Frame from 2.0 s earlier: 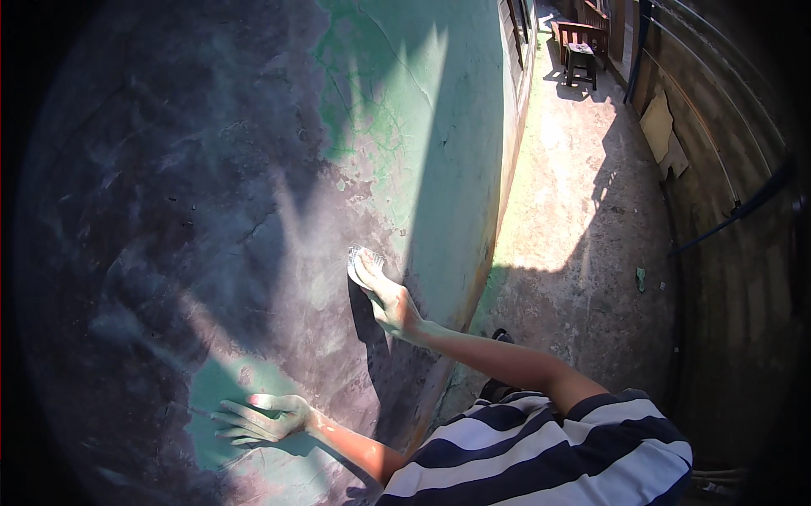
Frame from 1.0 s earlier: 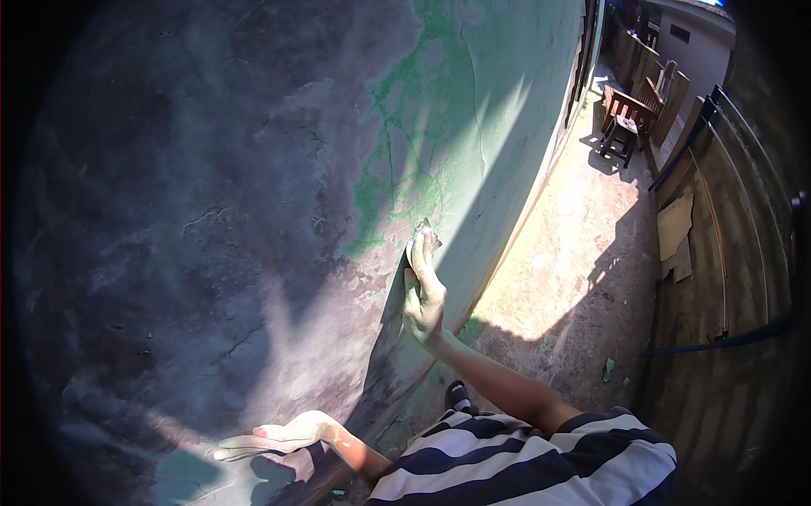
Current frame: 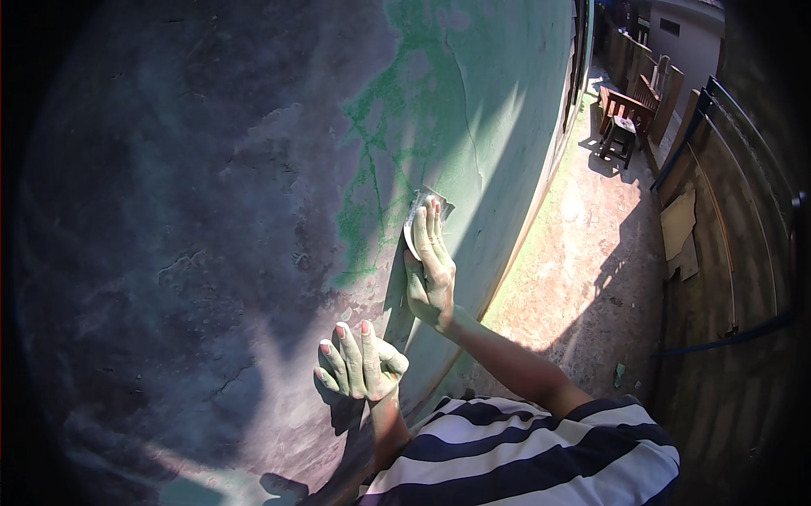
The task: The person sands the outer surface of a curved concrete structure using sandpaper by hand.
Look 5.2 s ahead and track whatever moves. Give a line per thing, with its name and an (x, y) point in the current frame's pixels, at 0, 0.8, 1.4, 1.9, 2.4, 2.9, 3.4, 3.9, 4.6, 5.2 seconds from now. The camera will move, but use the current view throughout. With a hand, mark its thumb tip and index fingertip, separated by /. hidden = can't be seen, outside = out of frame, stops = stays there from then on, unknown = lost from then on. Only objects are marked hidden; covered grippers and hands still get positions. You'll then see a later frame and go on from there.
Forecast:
sandpaper sheet with printed backing: (428, 215) (433, 249) (432, 186) (427, 140) (409, 125) (386, 157) (391, 144) (373, 118) (326, 223) (355, 261)
left hand: (369, 345)/(360, 317) (373, 348)/(368, 321) (374, 351)/(368, 327) (376, 342)/(372, 318) (399, 310)/(368, 294) (428, 296)/(387, 298) (443, 289)/(400, 284) (278, 215)/(221, 159) (247, 230)/(211, 173) (249, 249)/(208, 195)
right hand: (414, 253)/(419, 207) (411, 284)/(423, 243) (417, 226)/(421, 186) (419, 186)/(414, 144) (409, 174)/(394, 135) (398, 200)/(371, 181) (397, 181)/(371, 161) (374, 165)/(351, 147) (349, 223)/(327, 215) (379, 282)/(354, 284)

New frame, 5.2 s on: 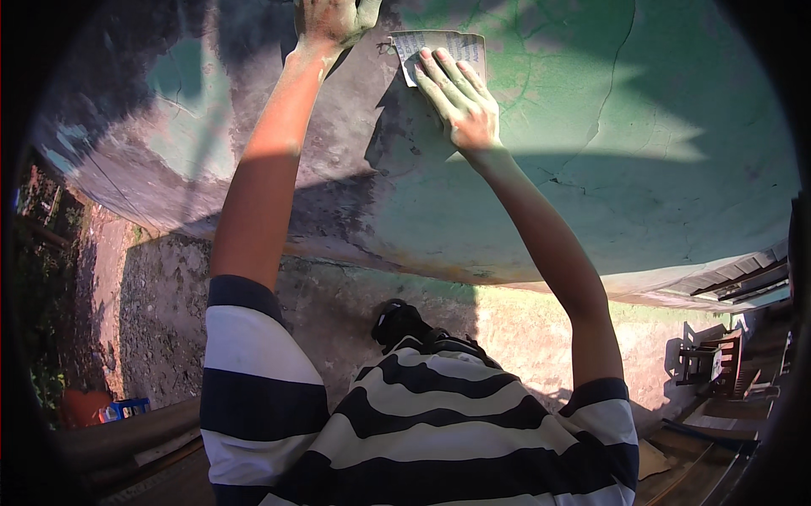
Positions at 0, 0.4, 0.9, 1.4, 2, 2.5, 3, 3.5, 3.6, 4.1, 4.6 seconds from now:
sandpaper sheet with printed backing: (440, 58) (415, 6) (447, 26) outside outside outside (445, 23) (416, 50) (423, 105) (425, 101) (449, 77)
left hand: outside outside (433, 59)/(450, 17) outside outside (484, 4)/outside (472, 49)/(462, 16) (439, 67)/(424, 39) (448, 122)/(437, 96) (447, 117)/(439, 89) (467, 102)/(466, 75)
right hand: (439, 91)/(420, 67) (419, 40)/(399, 13) (457, 69)/(447, 53) unknown

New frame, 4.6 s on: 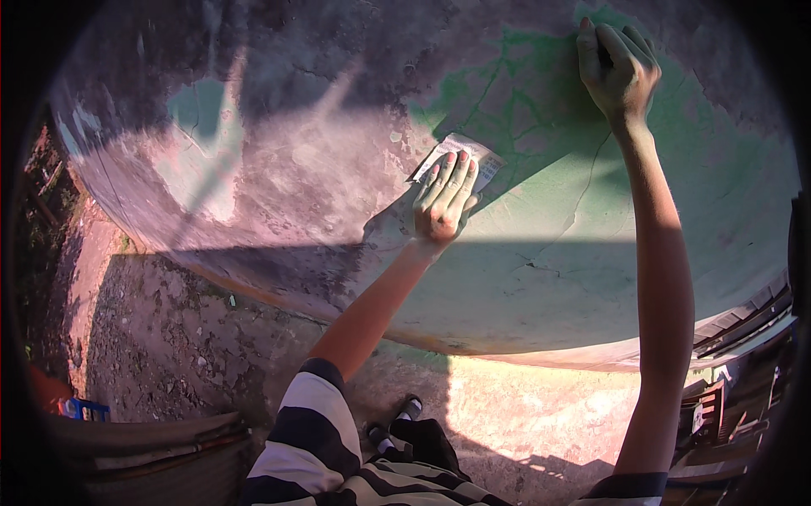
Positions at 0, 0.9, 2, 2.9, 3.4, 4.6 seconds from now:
sandpaper sheet with printed backing: (456, 164) (506, 82) (515, 102) (492, 55) (514, 48) (577, 38)
left hand: (469, 189)/(471, 165) (525, 123)/(522, 91) (537, 138)/(529, 112) (512, 86)/(510, 53) (517, 86)/(522, 72) (589, 68)/(596, 35)
right hand: (583, 23)/(594, 42) (587, 26)/(596, 43) (593, 28)/(600, 49) (584, 32)/(592, 52) (578, 29)/(591, 47) (719, 79)/(715, 87)

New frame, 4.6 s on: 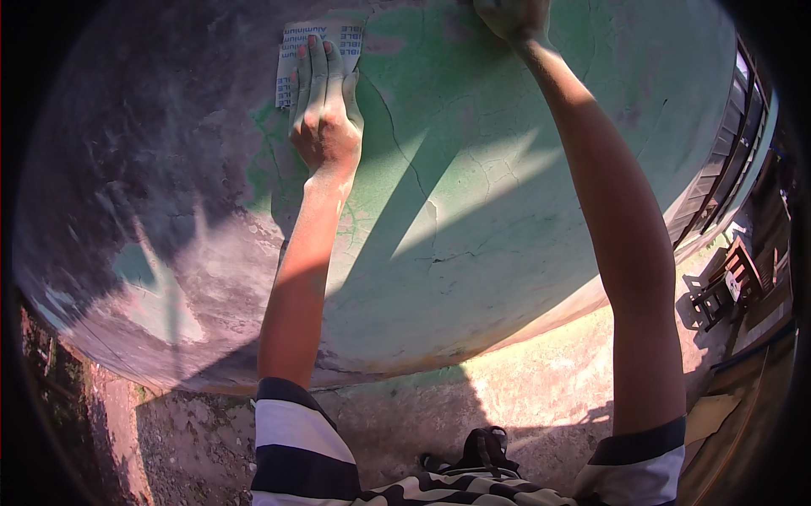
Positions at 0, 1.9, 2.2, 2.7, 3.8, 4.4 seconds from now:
sandpaper sheet with printed backing: (318, 62) (325, 44) (464, 57) (448, 51) outside (540, 61)
left hand: (347, 76)/(332, 45) (381, 52)/(364, 63) (466, 77)/(455, 49) (438, 67)/(430, 36) outside (539, 69)/(537, 41)

